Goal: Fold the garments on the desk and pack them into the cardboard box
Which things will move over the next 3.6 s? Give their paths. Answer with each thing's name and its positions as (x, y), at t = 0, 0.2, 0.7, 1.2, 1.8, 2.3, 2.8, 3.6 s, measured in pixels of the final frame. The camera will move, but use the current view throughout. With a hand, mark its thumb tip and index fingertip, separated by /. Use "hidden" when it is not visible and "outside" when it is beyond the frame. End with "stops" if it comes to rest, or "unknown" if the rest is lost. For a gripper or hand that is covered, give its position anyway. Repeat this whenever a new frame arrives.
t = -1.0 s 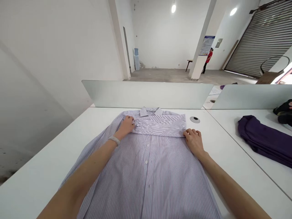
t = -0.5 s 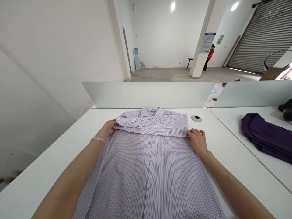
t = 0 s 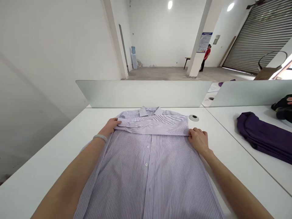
lavender striped button-up shirt: (149, 161) (149, 160) (147, 161) (146, 156) (147, 155) (147, 155) (149, 154) (151, 162)
left hand: (122, 121)/(121, 119) (122, 122)/(120, 118) (154, 115)/(154, 113) (188, 116)/(186, 115) (186, 116)/(188, 118) (192, 115)/(189, 114) (191, 110)/(191, 110) (149, 131)/(150, 124)
right hand: (192, 135)/(190, 136) (192, 136)/(188, 137) (192, 136)/(190, 138) (193, 135)/(192, 138) (192, 136)/(191, 138) (193, 136)/(191, 139) (193, 136)/(193, 139) (187, 135)/(185, 127)

